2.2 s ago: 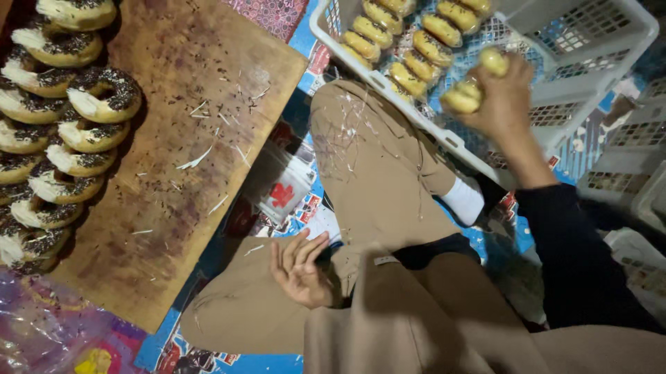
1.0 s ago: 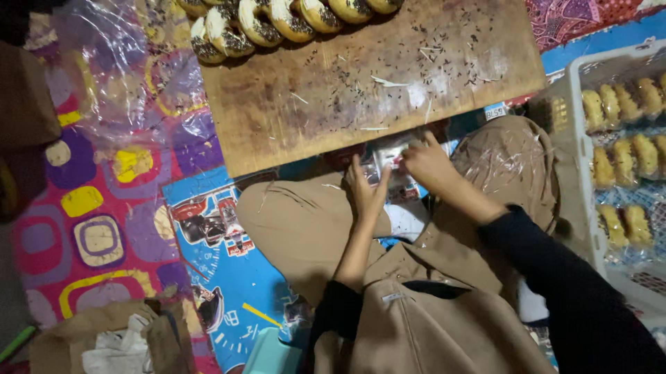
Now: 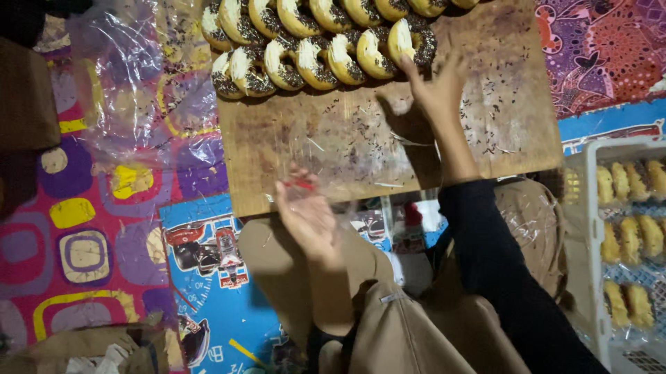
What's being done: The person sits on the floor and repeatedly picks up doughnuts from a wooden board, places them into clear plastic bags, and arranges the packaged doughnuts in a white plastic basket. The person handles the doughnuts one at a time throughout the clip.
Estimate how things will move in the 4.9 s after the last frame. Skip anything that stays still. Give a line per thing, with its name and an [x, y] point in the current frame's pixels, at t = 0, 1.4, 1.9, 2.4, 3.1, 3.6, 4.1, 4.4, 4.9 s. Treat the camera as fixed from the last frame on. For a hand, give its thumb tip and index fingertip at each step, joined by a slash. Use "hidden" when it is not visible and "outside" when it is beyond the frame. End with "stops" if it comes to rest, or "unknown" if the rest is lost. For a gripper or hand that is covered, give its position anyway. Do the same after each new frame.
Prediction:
chocolate and cheese doughnut: [412, 44] [367, 237] [396, 323] [417, 369] [351, 369] outside [303, 265] [301, 265] [358, 220]
clear plastic bag with red logo: [300, 189] [362, 248] [402, 345] outside outside outside [302, 268] [300, 266] [358, 221]
left hand: [281, 183]/[291, 175] [351, 254]/[347, 189] [367, 295]/[374, 267] outside outside outside [276, 273]/[273, 276] [291, 280]/[287, 288] [358, 225]/[351, 219]
right hand: [403, 68]/[442, 45] [380, 270]/[455, 204] [421, 331]/[389, 306] outside outside [457, 257]/[458, 236] [327, 240]/[337, 249] [360, 246]/[370, 248] [396, 206]/[401, 187]

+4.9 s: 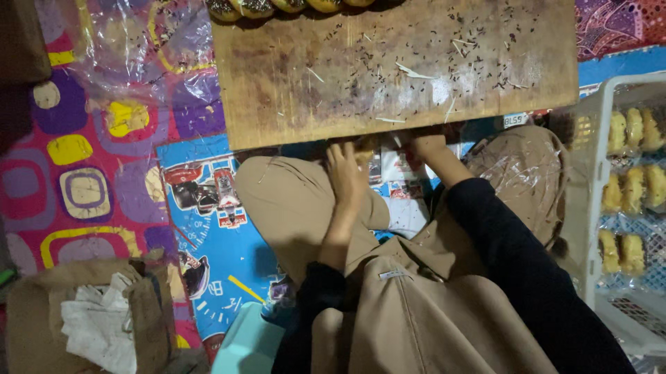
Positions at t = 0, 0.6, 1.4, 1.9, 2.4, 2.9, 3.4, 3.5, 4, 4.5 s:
chocolate and cheese doughnut: outside outside outside outside outside [412, 23] [333, 147] [324, 156] [459, 300] [409, 281]
clear plastic bag with red logo: [402, 158] [398, 159] [413, 198] [344, 136] [280, 157] [312, 95] [318, 152] [314, 163] [475, 333] [421, 307]
left hand: [361, 158]/[354, 152] [420, 214]/[417, 209] [424, 185]/[416, 174] [321, 128]/[329, 116] [249, 156]/[259, 135] [269, 96]/[298, 71] [316, 163]/[308, 100] [322, 169]/[335, 113] [420, 248]/[409, 237] [397, 322]/[405, 311]
right hand: [400, 146]/[407, 127] [396, 149]/[400, 121] [434, 209]/[425, 197] [390, 159]/[381, 144] [409, 10]/outside [400, 55]/outside [369, 167]/[403, 82] [382, 176]/[407, 101] [473, 264]/[465, 231] [446, 236]/[446, 221]

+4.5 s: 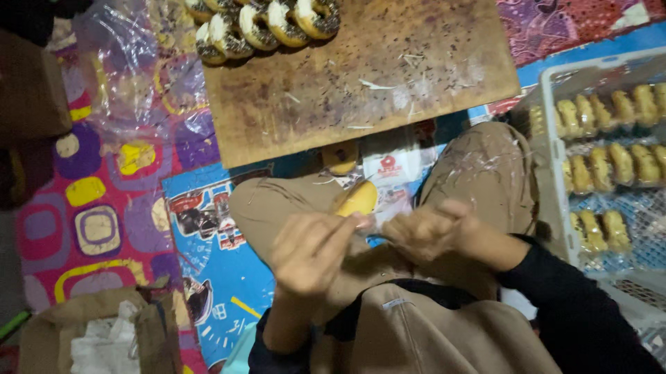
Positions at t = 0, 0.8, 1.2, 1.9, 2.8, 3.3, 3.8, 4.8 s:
chocolate and cheese doughnut: [358, 202] [279, 219] [276, 189] [336, 164] [330, 157] stops
chocolate and cheese doughnut: [317, 16] [317, 16] [317, 16] [317, 16] [317, 16] [316, 5] [340, 26] [290, 160]
clear plastic bag with red logo: [358, 202] [279, 218] [276, 188] [336, 163] [330, 157] stops
clear plastic bag with red logo: [390, 164] [390, 164] [390, 164] [378, 166] [376, 115] [241, 130] [239, 127] [270, 159]
left hand: [349, 228]/[350, 213] [261, 232]/[264, 233] [249, 198]/[252, 198] [328, 160]/[322, 163] [414, 153]/[417, 128] [227, 135]/[234, 128] [224, 138]/[233, 123] [269, 185]/[266, 104]
right hand: [400, 185]/[395, 170] [316, 229]/[314, 210] [301, 185]/[305, 186] [380, 158]/[386, 147] [382, 128]/[384, 103] [306, 23]/outside [354, 54]/outside [326, 184]/[374, 88]

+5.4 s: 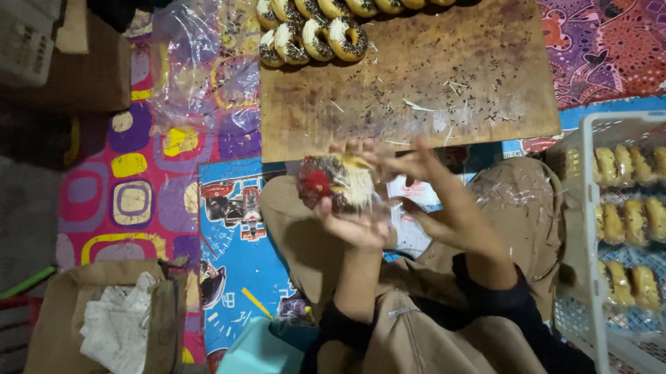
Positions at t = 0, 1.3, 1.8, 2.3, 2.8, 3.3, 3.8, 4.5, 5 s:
chocolate and cheese doughnut: [339, 184] [409, 209] [365, 190] [277, 193] [311, 194] [331, 197] [361, 168] [358, 165] [356, 163]
chocolate and cheese doughnut: [347, 39] [347, 39] [347, 39] [347, 39] [347, 39] [347, 39] [347, 39] [347, 39] [380, 69]
clear plastic bag with red logo: [333, 184] [409, 209] [367, 190] [282, 191] [312, 195] [332, 198] [361, 168] [358, 165] [356, 163]
clear plastic bag with red logo: hidden hidden hidden [410, 181] [410, 181] [410, 181] [408, 179] [321, 144] [272, 148]
left hand: [331, 207]/[342, 154] [390, 233]/[392, 222] [364, 219]/[357, 215] [267, 200]/[270, 203] [280, 197]/[282, 197] [311, 198]/[307, 203] [363, 174]/[354, 165] [303, 147]/[320, 150] [259, 154]/[268, 147]
right hand: [386, 208]/[408, 136] [404, 236]/[407, 230] [386, 233]/[372, 216] [451, 179]/[451, 171] [329, 179]/[333, 185] [395, 189]/[403, 179] [419, 183]/[418, 166] [351, 155]/[343, 131] [383, 83]/[402, 33]

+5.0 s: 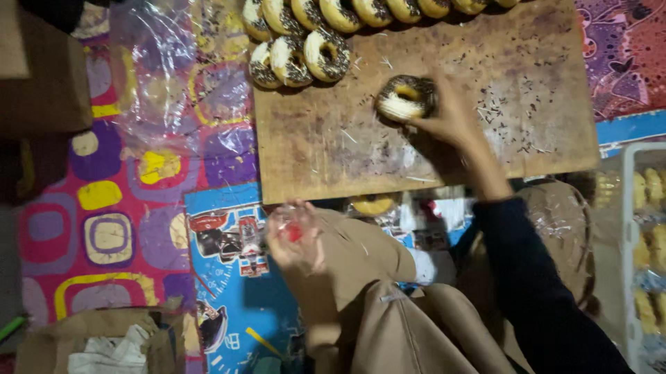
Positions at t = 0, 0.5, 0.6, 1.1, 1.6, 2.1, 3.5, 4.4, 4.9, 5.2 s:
chocolate and cheese doughnut: [406, 100] [426, 120] [426, 171] [440, 276] [513, 322] [507, 210] [513, 298] [457, 291] [445, 253] [482, 341]
clear plastic bag with red logo: [292, 231] [332, 189] [335, 185] [374, 253] [385, 240] [373, 234] [413, 259] [446, 295] [441, 259] [491, 353]
left hand: [271, 217]/[280, 207] [299, 181]/[317, 161] [305, 182]/[324, 159] [341, 238]/[346, 191] [341, 221]/[364, 184] [347, 221]/[353, 194] [401, 234]/[381, 212] [442, 284]/[409, 235] [411, 229]/[409, 213] [437, 246]/[436, 231]
right hand: [407, 115]/[432, 57] [413, 137]/[472, 79] [415, 190]/[491, 123] [428, 265]/[492, 203] [490, 296]/[596, 231] [486, 211]/[582, 171] [492, 291]/[570, 232] [459, 296]/[530, 229] [469, 274]/[531, 228] [489, 294]/[479, 249]

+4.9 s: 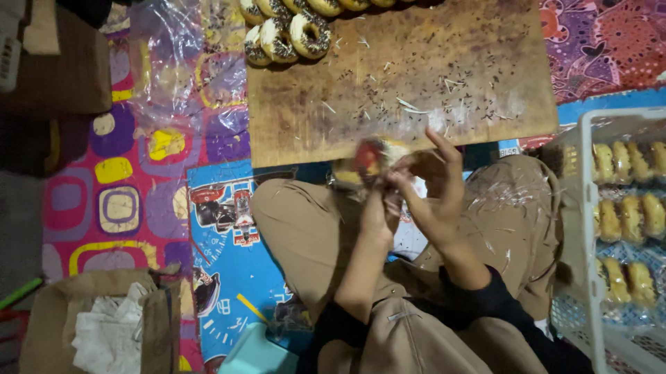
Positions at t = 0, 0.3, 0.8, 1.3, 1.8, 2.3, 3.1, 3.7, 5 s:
chocolate and cheese doughnut: [383, 158] [403, 215] [405, 193] [307, 244] [316, 240] [351, 182] hidden hidden hidden
clear plastic bag with red logo: [377, 158] [405, 217] [405, 193] [311, 243] [316, 240] [351, 182] hidden hidden hidden
stack of four wrapped doughnuts: hidden hidden hidden hidden hidden hidden [342, 262] outside outside
left hand: [376, 172]/[376, 162] [387, 170]/[388, 160] [391, 216]/[388, 210] [288, 231]/[290, 222] [293, 247]/[293, 255] [337, 169]/[330, 161] [363, 244]/[330, 195] [482, 275]/[453, 204] [427, 227]/[419, 196]
right hand: [399, 168]/[434, 115] [421, 195]/[406, 147] [407, 226]/[407, 211] [450, 203]/[430, 179] [333, 245]/[346, 249] [354, 175]/[379, 162] [344, 289]/[332, 244] outside outside/[660, 269]

